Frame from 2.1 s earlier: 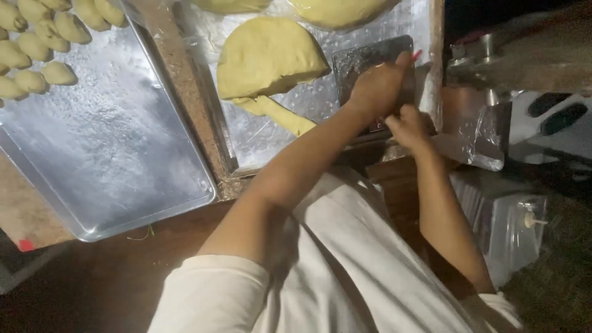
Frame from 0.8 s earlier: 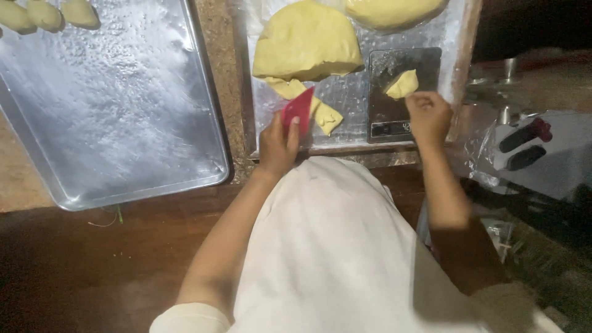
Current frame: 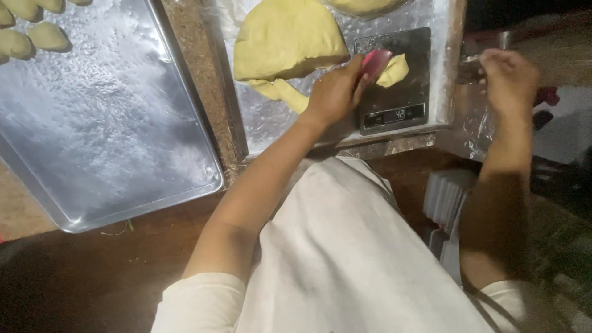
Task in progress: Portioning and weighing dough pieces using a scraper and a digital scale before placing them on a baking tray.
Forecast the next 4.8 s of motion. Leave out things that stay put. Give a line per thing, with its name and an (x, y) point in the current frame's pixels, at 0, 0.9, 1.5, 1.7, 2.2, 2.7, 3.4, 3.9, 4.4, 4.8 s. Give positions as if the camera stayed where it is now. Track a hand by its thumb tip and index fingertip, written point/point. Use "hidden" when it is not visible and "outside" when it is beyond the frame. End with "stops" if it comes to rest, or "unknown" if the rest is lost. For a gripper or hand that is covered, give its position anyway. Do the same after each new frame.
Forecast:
red plastic dough scraper: (375, 65) (418, 75) (285, 92) (274, 107) (282, 113) (281, 112) (283, 111) (281, 111) stops
small yellow dough piece: (393, 71) (393, 71) (393, 71) (393, 71) (388, 73) (393, 70) (403, 63) (386, 74) (398, 64) (390, 76)
left hand: (366, 78)/(359, 70) (398, 84)/(402, 81) (283, 99)/(279, 97) (272, 118)/(269, 117) (279, 132)/(274, 125) (278, 132)/(274, 124) (278, 130)/(274, 122) (278, 130)/(273, 122) (276, 126)/(272, 120) (277, 124)/(273, 121)
right hand: (485, 59)/(485, 54) (403, 88)/(401, 93) (320, 117)/(322, 117) (306, 117)/(318, 94) (379, 85)/(385, 76) (404, 74)/(396, 65) (402, 64)/(418, 45) (380, 83)/(386, 61) (392, 79)/(407, 61) (395, 81)/(396, 69)

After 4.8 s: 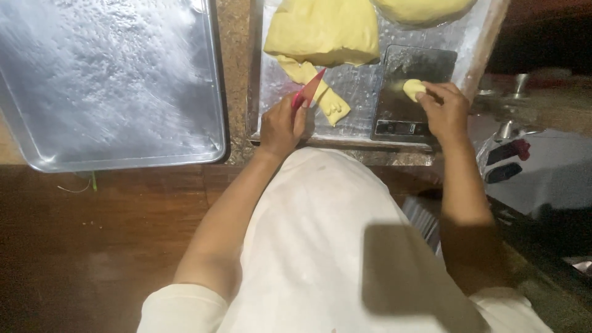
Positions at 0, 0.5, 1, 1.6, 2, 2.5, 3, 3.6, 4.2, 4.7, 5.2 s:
red plastic dough scraper: (309, 90) (308, 92) (308, 90) (179, 77) (138, 77) (126, 71) stops
small yellow dough piece: (414, 90) (417, 86) (405, 86) (335, 65) (198, 25) (174, 20) outside outside outside outside outside
left hand: (305, 105)/(301, 101) (305, 107)/(301, 101) (304, 105)/(301, 97) (177, 83)/(171, 78) (130, 75)/(121, 74) outside outside outside outside outside outside
right hand: (421, 95)/(425, 83) (432, 85)/(447, 69) (391, 93)/(409, 75) (332, 82)/(334, 51) (174, 32)/(188, 10) (138, 20)/outside outside outside outside outside outside

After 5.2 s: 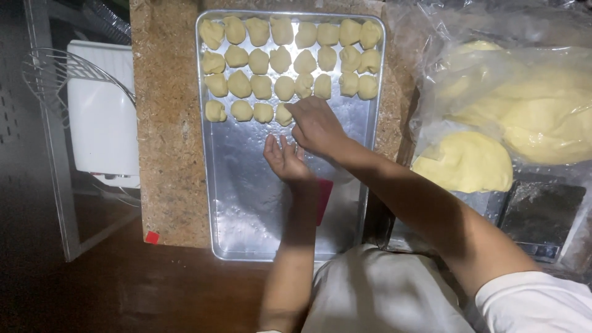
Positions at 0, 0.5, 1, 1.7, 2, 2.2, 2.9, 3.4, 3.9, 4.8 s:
red plastic dough scraper: (323, 199) (323, 199) (315, 202) (419, 230) (489, 236) (480, 227) (469, 241) (452, 238) stops
small yellow dough piece: hidden hidden hidden hidden hidden hidden (560, 229) outside (573, 260) (590, 247)
left hand: (294, 147)/(269, 138) (291, 172)/(267, 154) (332, 214)/(301, 192) (430, 244)/(428, 228) (489, 262)/(487, 247) (471, 251)/(478, 234) (489, 252)/(475, 238) (468, 246)/(457, 232) (470, 251)/(460, 239) (467, 250)/(454, 236)
right hand: (298, 125)/(287, 109) (308, 132)/(303, 114) (308, 146)/(308, 117) (467, 241)/(488, 222) (471, 247)/(476, 233) (475, 247)/(479, 239) (573, 237)/(585, 225) outside (558, 259)/(569, 259) (591, 251)/(588, 239)

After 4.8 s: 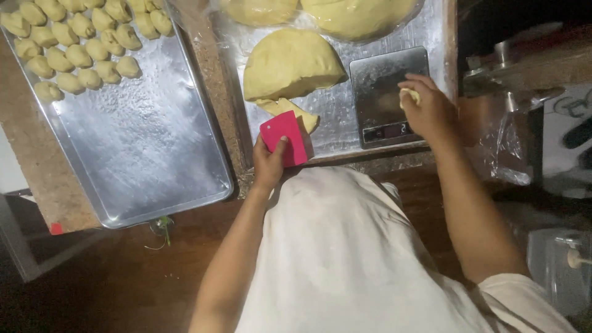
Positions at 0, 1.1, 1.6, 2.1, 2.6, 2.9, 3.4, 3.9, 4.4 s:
red plastic dough scraper: (284, 139) (284, 138) (290, 136) (288, 137) (289, 137) (289, 137) (290, 137) (285, 137) (307, 123)
small yellow dough piece: (409, 95) (407, 77) (476, 75) (435, 122) (444, 118) (434, 123) (433, 87) (402, 84) (402, 84)
left hand: (287, 137)/(278, 129) (284, 137)/(277, 128) (290, 135)/(283, 126) (292, 136)/(282, 128) (290, 136)/(282, 126) (289, 136)/(282, 127) (290, 135)/(283, 126) (290, 136)/(280, 128) (309, 123)/(304, 118)
right hand: (402, 97)/(399, 87) (403, 84)/(406, 70) (500, 70)/(491, 54) (416, 127)/(430, 122) (420, 123)/(438, 120) (414, 129)/(429, 124) (426, 95)/(425, 79) (347, 132)/(343, 119) (319, 129)/(318, 119)

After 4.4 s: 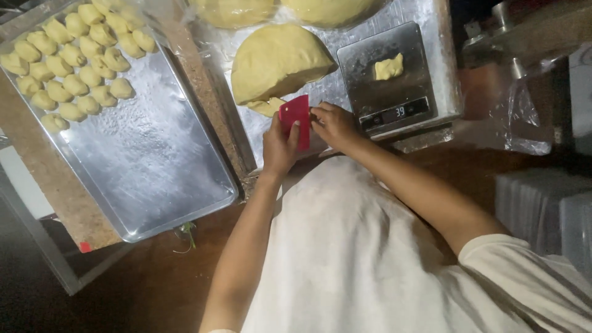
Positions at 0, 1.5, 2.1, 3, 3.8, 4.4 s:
red plastic dough scraper: (295, 121) (295, 127) (294, 129) (133, 167) (182, 136) (292, 104)
small yellow dough piece: (388, 68) (392, 63) (395, 62) (141, 82) stops
left hand: (298, 121)/(292, 116) (294, 136)/(291, 134) (292, 138)/(289, 135) (131, 166)/(125, 165) (184, 139)/(181, 134) (284, 121)/(286, 108)
right hand: (312, 124)/(309, 114) (405, 62)/(405, 50) (388, 73)/(395, 52) (119, 95)/(122, 76) (281, 115)/(282, 102) (302, 135)/(303, 112)

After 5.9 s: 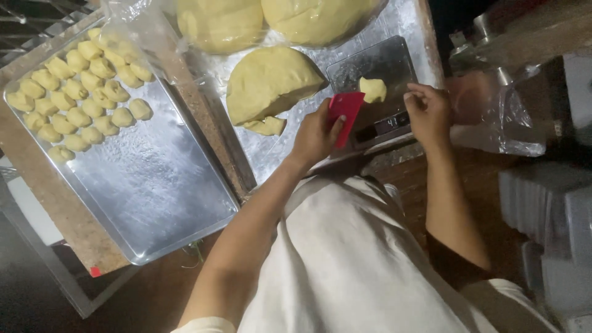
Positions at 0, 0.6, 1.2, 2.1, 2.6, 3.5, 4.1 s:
red plastic dough scraper: (345, 117) (344, 120) (329, 109) (343, 86) (333, 104) (260, 140) (249, 161)
small yellow dough piece: (372, 90) (372, 90) (372, 90) (372, 90) (378, 90) (361, 98) (363, 116)
left hand: (348, 119)/(341, 111) (346, 130)/(340, 119) (330, 120)/(322, 109) (342, 111)/(336, 89) (336, 110)/(331, 94) (260, 140)/(255, 132) (246, 162)/(241, 150)
right hand: (406, 98)/(409, 87) (376, 105)/(383, 98) (372, 118)/(370, 116) (379, 87)/(383, 78) (380, 83)/(384, 73) (351, 104)/(354, 83) (352, 128)/(367, 111)

